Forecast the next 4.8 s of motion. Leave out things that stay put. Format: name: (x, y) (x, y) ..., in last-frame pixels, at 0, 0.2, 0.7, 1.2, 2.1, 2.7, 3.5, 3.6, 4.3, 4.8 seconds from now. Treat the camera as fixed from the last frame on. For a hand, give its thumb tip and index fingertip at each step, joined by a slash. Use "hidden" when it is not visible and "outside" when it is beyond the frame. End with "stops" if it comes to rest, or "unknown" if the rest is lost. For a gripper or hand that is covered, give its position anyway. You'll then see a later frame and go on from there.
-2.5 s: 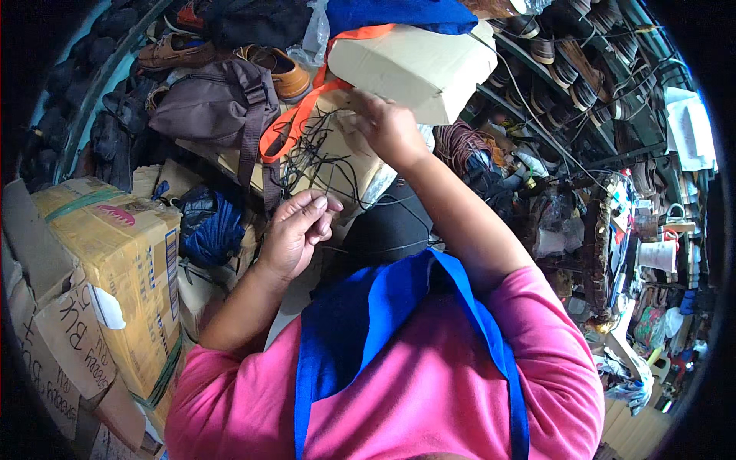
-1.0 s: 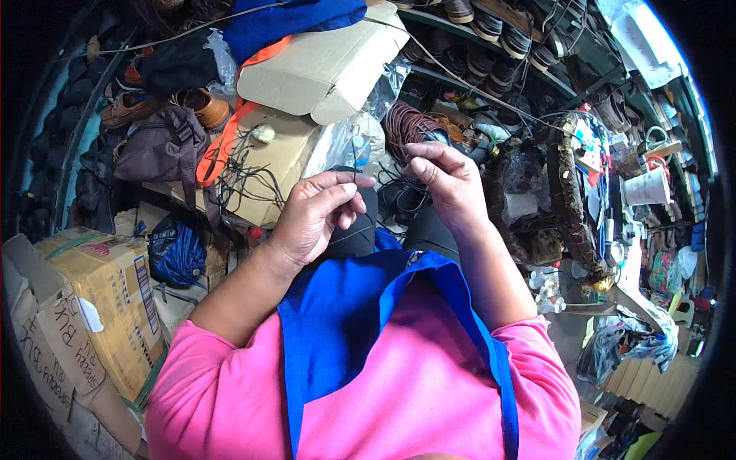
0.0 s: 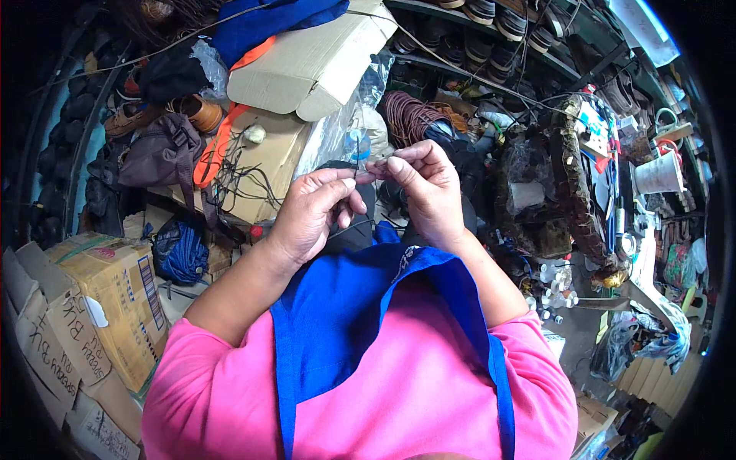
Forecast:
thin black thread: (368, 207) (369, 207) (371, 208) (370, 210) (366, 209) (364, 217) stops
left hand: (348, 182)/(367, 178) (350, 183)/(368, 179) (353, 184)/(369, 180) (356, 186)/(371, 172) (349, 194)/(353, 183) (349, 204)/(351, 201) (362, 208)/(357, 198) (364, 212)/(359, 197) (347, 192)/(346, 186) (346, 179)/(347, 183)
right hand: (397, 161)/(400, 160) (397, 161)/(402, 161) (396, 163)/(402, 164) (383, 191)/(391, 185) (388, 186)/(392, 184) (372, 205)/(375, 191) (364, 190)/(356, 180) (364, 187)/(358, 179) (361, 200)/(362, 192) (363, 193)/(361, 191)

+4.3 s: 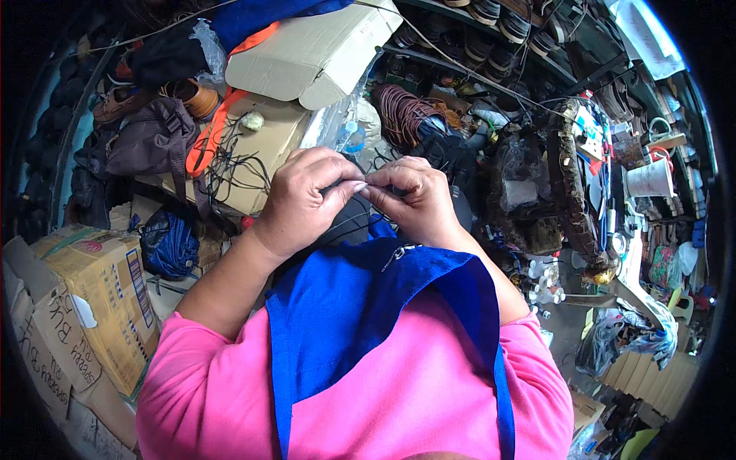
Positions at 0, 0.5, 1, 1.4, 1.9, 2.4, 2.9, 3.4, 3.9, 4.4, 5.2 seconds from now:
left hand: (353, 183)/(353, 177) (353, 170)/(354, 174) (349, 176)/(358, 163) (349, 178)/(351, 174) (343, 154)/(336, 154) (364, 158)/(365, 150) (362, 144)/(353, 144) (367, 148)/(359, 148) (355, 137)/(359, 141) (382, 177)/(385, 167) (372, 173)/(379, 160)
right hand: (367, 192)/(368, 184) (370, 185)/(367, 183) (374, 183)/(375, 180) (372, 185)/(374, 181) (372, 175)/(376, 178) (379, 167)/(375, 166) (387, 160)/(383, 137) (379, 162)/(377, 160) (379, 164)/(376, 163) (378, 164)/(380, 158) (387, 163)/(390, 160)

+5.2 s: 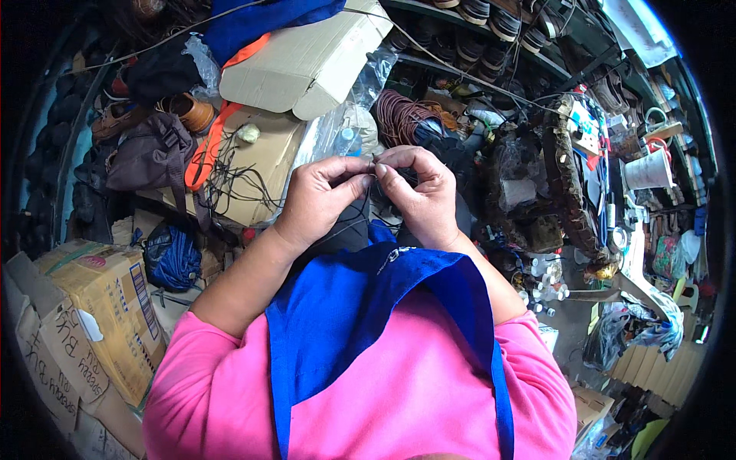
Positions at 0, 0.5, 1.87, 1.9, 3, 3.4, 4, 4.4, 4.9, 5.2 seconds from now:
left hand: (368, 180)/(374, 168) (363, 178)/(369, 167) (359, 182)/(364, 170) (359, 182)/(364, 170) (351, 175)/(357, 167) (335, 155)/(330, 155) (357, 163)/(355, 158) (355, 158)/(349, 157) (360, 158)/(355, 159) (348, 149)/(355, 151)
right hand: (381, 170)/(385, 167) (376, 173)/(382, 172) (373, 176)/(379, 174) (373, 176)/(379, 174) (373, 179)/(380, 173) (369, 182)/(377, 180) (373, 170)/(369, 169) (374, 171)/(375, 148) (370, 172)/(376, 170) (376, 166)/(375, 168)

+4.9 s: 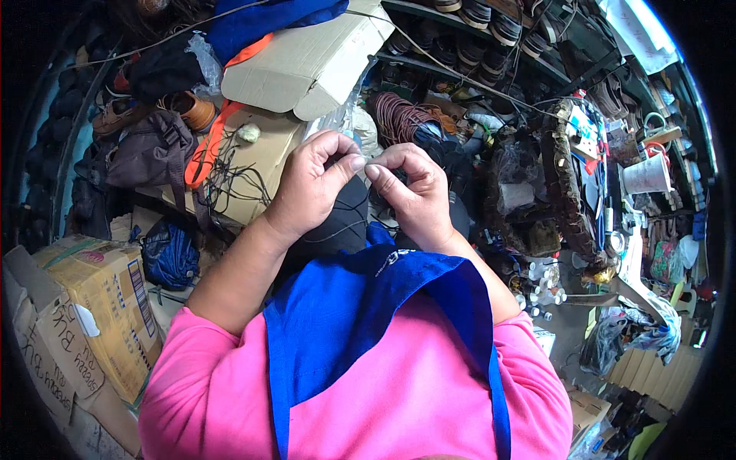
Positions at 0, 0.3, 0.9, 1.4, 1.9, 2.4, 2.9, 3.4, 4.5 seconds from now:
left hand: (360, 159)/(355, 160) (348, 150)/(355, 153) (376, 178)/(380, 172) (365, 176)/(368, 166) stops

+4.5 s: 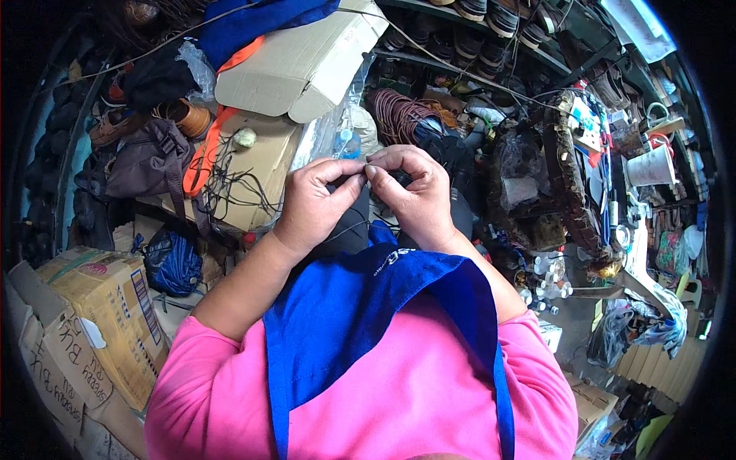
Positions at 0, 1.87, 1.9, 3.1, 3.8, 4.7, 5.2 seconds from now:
left hand: (359, 178)/(363, 169) (353, 172)/(360, 158) (353, 171)/(359, 158) (361, 162)/(359, 160) (373, 181)/(377, 169) (362, 177)/(365, 166) (362, 176)/(364, 166)

